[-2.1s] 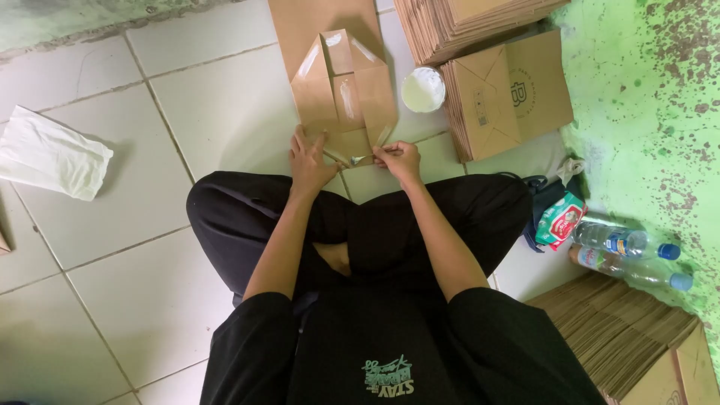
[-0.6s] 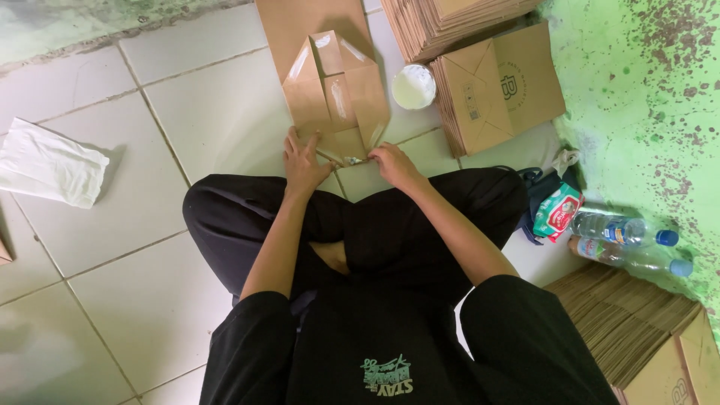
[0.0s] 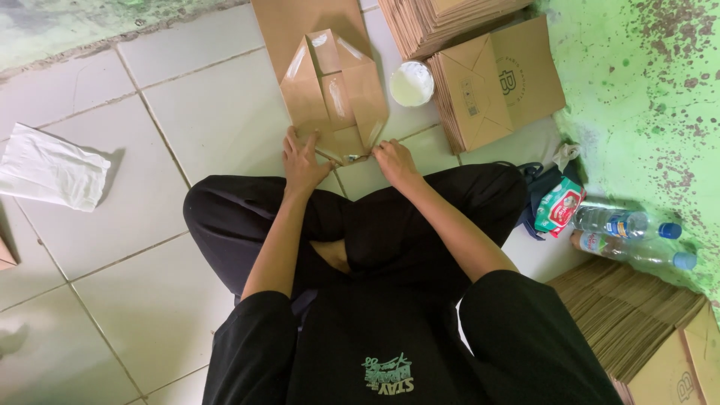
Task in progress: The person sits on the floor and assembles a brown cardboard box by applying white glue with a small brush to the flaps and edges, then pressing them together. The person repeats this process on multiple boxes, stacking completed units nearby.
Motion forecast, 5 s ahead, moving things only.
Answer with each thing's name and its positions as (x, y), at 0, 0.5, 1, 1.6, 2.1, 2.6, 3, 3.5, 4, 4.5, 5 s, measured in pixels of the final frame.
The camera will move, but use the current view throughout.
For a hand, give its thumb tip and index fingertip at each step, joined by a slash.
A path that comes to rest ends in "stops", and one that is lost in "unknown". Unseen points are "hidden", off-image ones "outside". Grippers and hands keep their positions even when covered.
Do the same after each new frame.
small metal glue spoon: (362, 156) (363, 156) (362, 156) (363, 155) (364, 150) (376, 134) (364, 138) (355, 153) (375, 141) (373, 146) (372, 147)
right hand: (378, 157)/(380, 160) (377, 156)/(384, 165) (376, 153)/(385, 166) (377, 155)/(381, 164) (376, 150)/(379, 158) (383, 137)/(388, 118) (367, 137)/(377, 122) (357, 146)/(356, 136) (386, 135)/(389, 122) (377, 140)/(377, 130) (379, 139)/(377, 130)

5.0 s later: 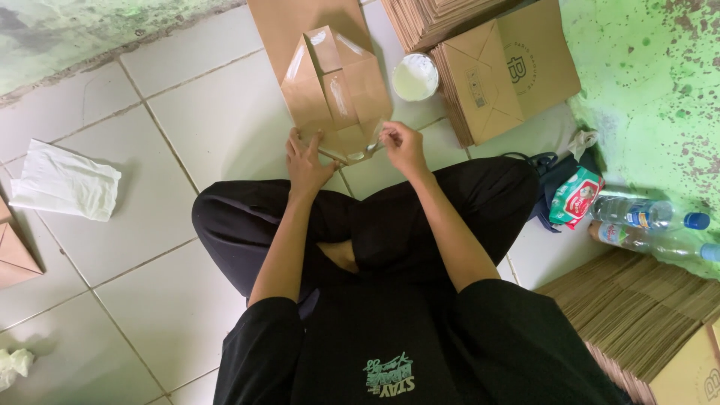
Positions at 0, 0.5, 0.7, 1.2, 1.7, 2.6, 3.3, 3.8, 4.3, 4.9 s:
brown paper bag: (322, 61) (321, 61) (321, 61) (322, 63) (322, 62) (320, 62) (331, 76) (330, 87) (329, 92) (327, 92)
small metal glue spoon: (377, 143) (376, 145) (372, 148) (365, 149) (364, 151) (417, 86) (420, 93) stops
left hand: (338, 166)/(321, 135) (338, 165)/(321, 134) (338, 165)/(320, 134) (338, 164)/(321, 134) (338, 164)/(321, 133) (319, 155)/(311, 133) (303, 116)/(278, 74) (305, 132)/(312, 114) (307, 124)/(305, 118) (319, 125)/(299, 109)
right hand: (384, 135)/(382, 125) (383, 137)/(382, 126) (377, 140)/(376, 130) (369, 141)/(369, 132) (368, 144)/(365, 135) (417, 84)/(424, 76) (358, 83)/(350, 38) (348, 135)/(323, 109) (369, 122)/(355, 99) (355, 112)/(355, 100)

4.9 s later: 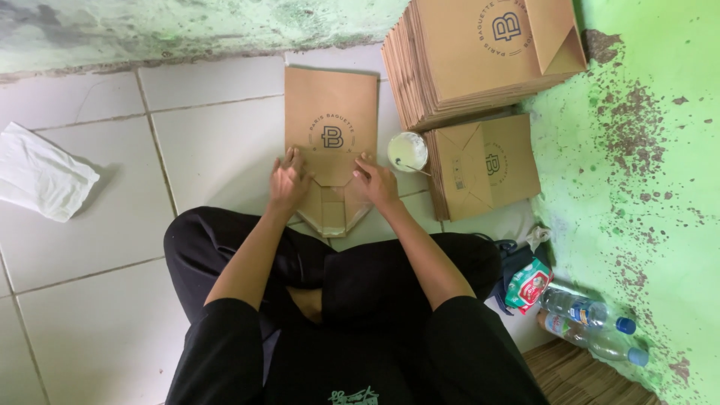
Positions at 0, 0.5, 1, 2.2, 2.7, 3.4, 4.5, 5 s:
brown paper bag: (331, 146) (332, 146) (333, 148) (333, 134) stops
left hand: (317, 173)/(301, 154) (315, 175)/(324, 176) (307, 228)/(316, 184) (283, 210)/(305, 178) (284, 204)/(315, 182) (316, 202)/(315, 180) (337, 193)/(338, 171) (338, 201)/(336, 172)
right hand: (353, 169)/(355, 158) (345, 185)/(348, 184) (360, 228)/(359, 205) (298, 192)/(326, 164) (327, 162)/(331, 161) (351, 195)/(338, 173) (370, 213)/(369, 199) (354, 208)/(351, 188)

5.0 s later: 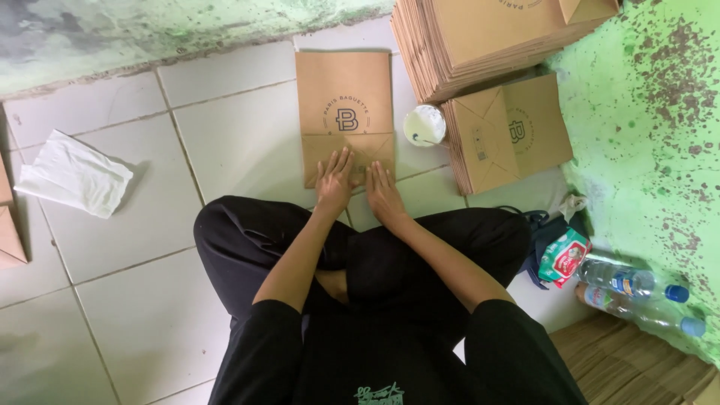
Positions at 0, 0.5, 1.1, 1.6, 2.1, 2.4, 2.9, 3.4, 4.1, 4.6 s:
brown paper bag: (347, 118) (347, 116) (346, 113) (346, 121) (421, 72) (600, 97) (519, 124) stops
brown paper bag: (515, 23) (515, 23) (515, 23) (515, 23) (515, 23) (515, 23) (515, 23) (515, 23) outside (434, 82)
left hand: (357, 183)/(352, 155) (354, 182)/(346, 152) (350, 173)/(342, 147) (335, 168)/(322, 151) (385, 154)/(336, 121) (480, 160)/(463, 134) (490, 172)/(474, 141) (478, 185)/(476, 161) (456, 128)/(445, 109) (419, 130)/(413, 128)
right hand: (373, 189)/(369, 169) (365, 170)/(348, 141) (386, 175)/(376, 156) (362, 160)/(395, 148) (435, 148)/(467, 141) (562, 146)/(581, 149) (508, 176)/(529, 174) (529, 137)/(544, 124) (553, 17)/(560, 17) (436, 139)/(444, 139)

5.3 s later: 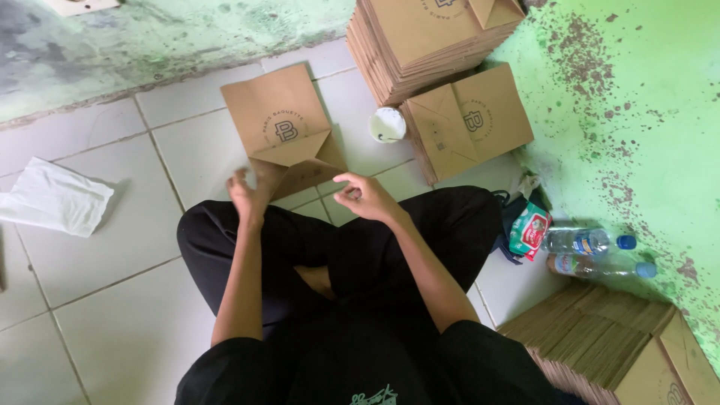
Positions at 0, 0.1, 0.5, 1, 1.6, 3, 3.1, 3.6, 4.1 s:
brown paper bag: (283, 133) (281, 132) (287, 124) (289, 131) (289, 124) (308, 132) stops
left hand: (261, 176)/(247, 170) (266, 179)/(264, 174) (294, 170)/(292, 185) (299, 213)/(289, 157) (311, 178)/(283, 143) (257, 184)/(243, 147) (257, 175)/(247, 144) (322, 177)/(325, 167) (331, 198)/(317, 187)
right hand: (337, 200)/(333, 181) (339, 196)/(336, 181) (333, 152)/(333, 161) (318, 165)/(309, 125) (315, 156)/(312, 128) (366, 157)/(352, 144) (369, 161)/(350, 149) (403, 143)/(402, 127) (395, 131)/(394, 129)

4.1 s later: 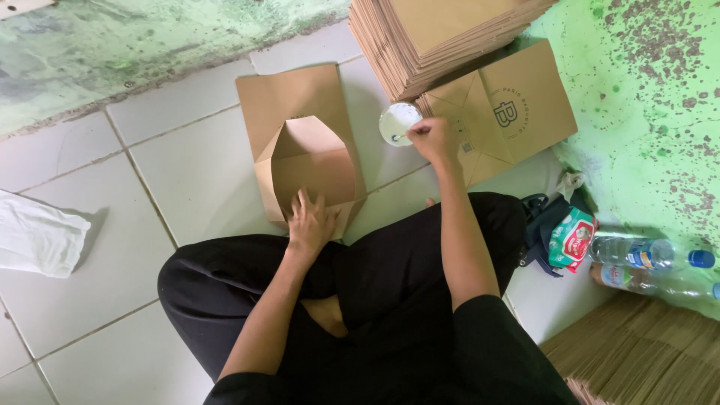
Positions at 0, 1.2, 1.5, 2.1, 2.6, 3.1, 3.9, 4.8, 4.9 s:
brown paper bag: (302, 146) (296, 147) (296, 150) (311, 151) (314, 156) (312, 158) (312, 150) (311, 142) (312, 142)
small metal glue spoon: (405, 135) (412, 114) (407, 121) (406, 119) (406, 120) (410, 122) (329, 155) (281, 180) (282, 195)
left hand: (337, 215)/(321, 202) (356, 209)/(341, 201) (348, 204)/(353, 203) (363, 215)/(367, 208) (331, 209)/(311, 208) (330, 215)/(317, 206) (346, 222)/(331, 211) (351, 234)/(332, 213) (352, 233)/(331, 217)
right hand: (408, 136)/(407, 133) (424, 104)/(425, 102) (420, 106)/(428, 98) (417, 109)/(425, 97) (414, 110)/(419, 104) (416, 111)/(421, 104) (343, 138)/(348, 129) (290, 176)/(288, 172) (290, 190)/(286, 186)

